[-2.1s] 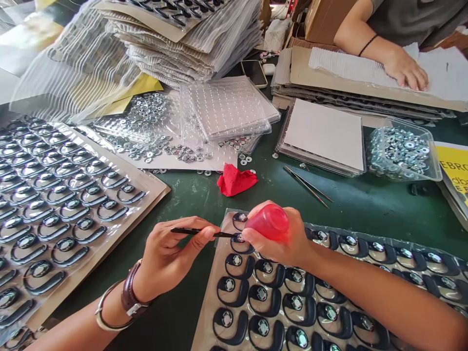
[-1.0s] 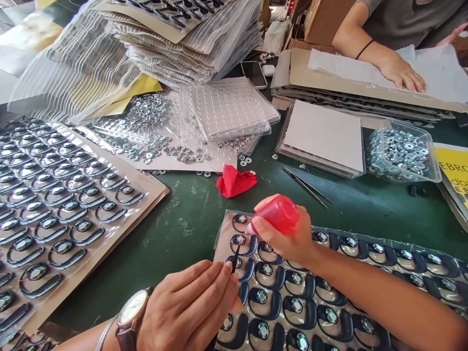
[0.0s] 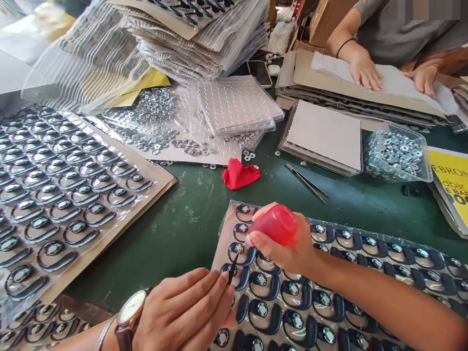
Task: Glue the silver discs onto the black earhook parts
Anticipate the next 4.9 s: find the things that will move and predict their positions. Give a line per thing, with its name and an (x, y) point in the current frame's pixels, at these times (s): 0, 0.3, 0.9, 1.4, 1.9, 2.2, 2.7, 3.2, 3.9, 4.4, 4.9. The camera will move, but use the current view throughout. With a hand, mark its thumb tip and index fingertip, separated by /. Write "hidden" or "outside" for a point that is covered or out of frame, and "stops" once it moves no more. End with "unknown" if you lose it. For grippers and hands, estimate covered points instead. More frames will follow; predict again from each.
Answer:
red glue bottle: (269, 220) (266, 231) (272, 225) (270, 221) (270, 224) (268, 230) (270, 230) (258, 255) (263, 247) (263, 250) (263, 254)
black tweezers: (233, 270) (233, 267) (234, 266) (233, 266) (230, 261) (206, 266) (218, 285) (224, 298) (224, 296) (223, 296) (216, 298)
left hand: (227, 316)/(234, 291) (231, 310)/(237, 291) (230, 309)/(237, 290) (228, 307)/(236, 286) (223, 287)/(231, 276) (217, 263)/(227, 261) (212, 319)/(224, 300) (222, 349)/(227, 328) (220, 350)/(228, 327) outside/(226, 327) (208, 329)/(223, 314)

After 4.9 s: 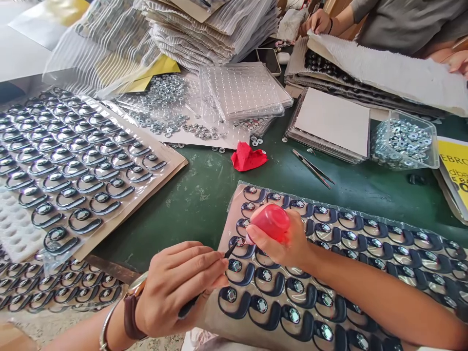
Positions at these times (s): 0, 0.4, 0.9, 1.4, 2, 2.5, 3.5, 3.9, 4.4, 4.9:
red glue bottle: (269, 223) (266, 236) (267, 231) (267, 255) (270, 253) (274, 250) (267, 264) (272, 258) (262, 291) (270, 294)
black tweezers: (227, 254) (197, 262) (198, 270) (228, 293) (228, 292) (228, 292) (193, 300) (204, 319) (222, 332) (222, 332)
left hand: (221, 277)/(234, 267) (215, 255)/(225, 254) (209, 270)/(219, 268) (223, 343)/(230, 320) (220, 344)/(229, 319) (222, 341)/(229, 318) (210, 293)/(221, 294) (203, 333)/(215, 325) outside outside
right hand: (247, 230)/(252, 235) (241, 247)/(249, 234) (239, 249)/(252, 245) (240, 268)/(250, 262) (245, 262)/(251, 261) (249, 258)/(255, 259) (241, 275)/(248, 268) (240, 283)/(255, 280) (234, 314)/(243, 291) (240, 308)/(248, 295)

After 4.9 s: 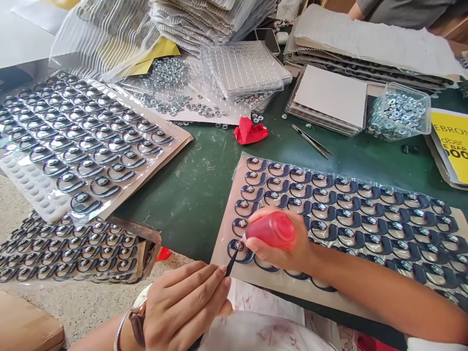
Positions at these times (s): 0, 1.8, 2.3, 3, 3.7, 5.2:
red glue bottle: (271, 230) (283, 205) (322, 131) (303, 139) (305, 137) (307, 138)
black tweezers: (230, 265) (198, 262) (278, 167) (279, 171) (281, 166) (259, 146)
left hand: (224, 307)/(231, 287) (210, 258)/(220, 259) (277, 186)/(284, 177) (284, 198)/(288, 185) (288, 189)/(291, 178) (271, 146)/(275, 149)
right hand: (245, 240)/(251, 234) (268, 222)/(265, 226) (309, 128)/(303, 142) (287, 143)/(286, 145) (290, 139)/(290, 140) (292, 140)/(290, 146)

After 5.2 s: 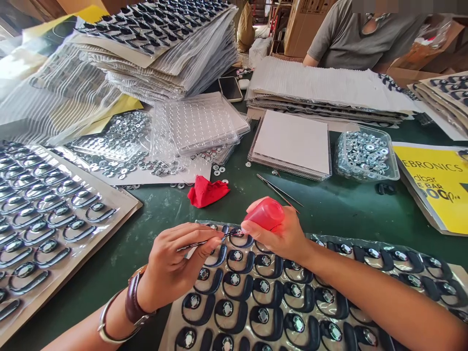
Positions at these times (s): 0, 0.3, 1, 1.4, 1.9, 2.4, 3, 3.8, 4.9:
red glue bottle: (264, 214) (271, 214) (262, 237) (267, 233) (267, 228) (268, 231) (274, 229) (265, 231) (265, 257)
black tweezers: (200, 243) (226, 268) (232, 279) (231, 279) (231, 277) (228, 275) (196, 282) (223, 294) (227, 308)
left hand: (217, 238)/(223, 239) (220, 300)/(230, 285) (227, 327)/(236, 304) (225, 329)/(235, 304) (222, 329)/(234, 302) (220, 306)/(230, 292) (210, 274)/(219, 272) (214, 343)/(226, 319) outside/(229, 338)
right hand: (244, 223)/(248, 221) (247, 230)/(256, 232) (239, 249)/(246, 245) (243, 241)/(251, 242) (245, 235)/(252, 243) (245, 239)/(251, 244) (248, 238)/(254, 236) (241, 257)/(254, 253) (240, 269)/(248, 264)

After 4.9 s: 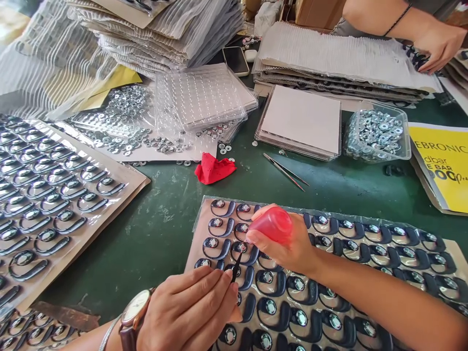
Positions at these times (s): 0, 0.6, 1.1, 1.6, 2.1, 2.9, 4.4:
red glue bottle: (271, 226) (275, 224) (275, 225) (270, 241) (273, 249) (264, 259) (265, 262)
black tweezers: (235, 268) (236, 267) (233, 264) (202, 259) (224, 305) (229, 304) (186, 332)
left hand: (228, 314)/(238, 291) (226, 310)/(237, 289) (223, 297)/(235, 282) (220, 253)/(226, 256) outside/(226, 328) outside/(232, 335) (209, 317)/(222, 316)
right hand: (248, 236)/(255, 233) (251, 231)/(256, 232) (252, 234)/(256, 241) (246, 254)/(251, 242) (248, 262)/(254, 256) (239, 274)/(248, 266) (241, 279)/(247, 275)

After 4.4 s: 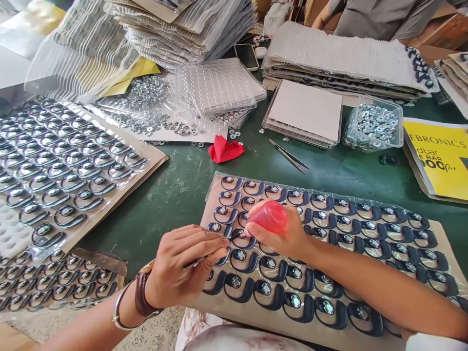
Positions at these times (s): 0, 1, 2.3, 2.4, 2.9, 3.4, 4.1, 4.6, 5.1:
red glue bottle: (268, 217) (270, 242) (275, 237) (276, 237) (269, 248) (277, 257) (265, 273) (271, 266) (272, 270)
black tweezers: (205, 255) (234, 280) (233, 276) (233, 277) (201, 280) (218, 303) (228, 314) stops
left hand: (222, 249)/(232, 248) (232, 317)/(237, 300) (226, 312)/(235, 296) (224, 304)/(234, 294) (217, 272)/(226, 273) (214, 323)/(225, 312) outside/(229, 344) outside/(228, 344) outside/(227, 341)
right hand: (247, 226)/(252, 229) (244, 255)/(253, 247) (252, 244)/(257, 245) (252, 245)/(257, 245) (244, 262)/(252, 252) (242, 278)/(257, 267) (238, 288)/(247, 277) (245, 278)/(254, 278) (246, 281)/(258, 284)

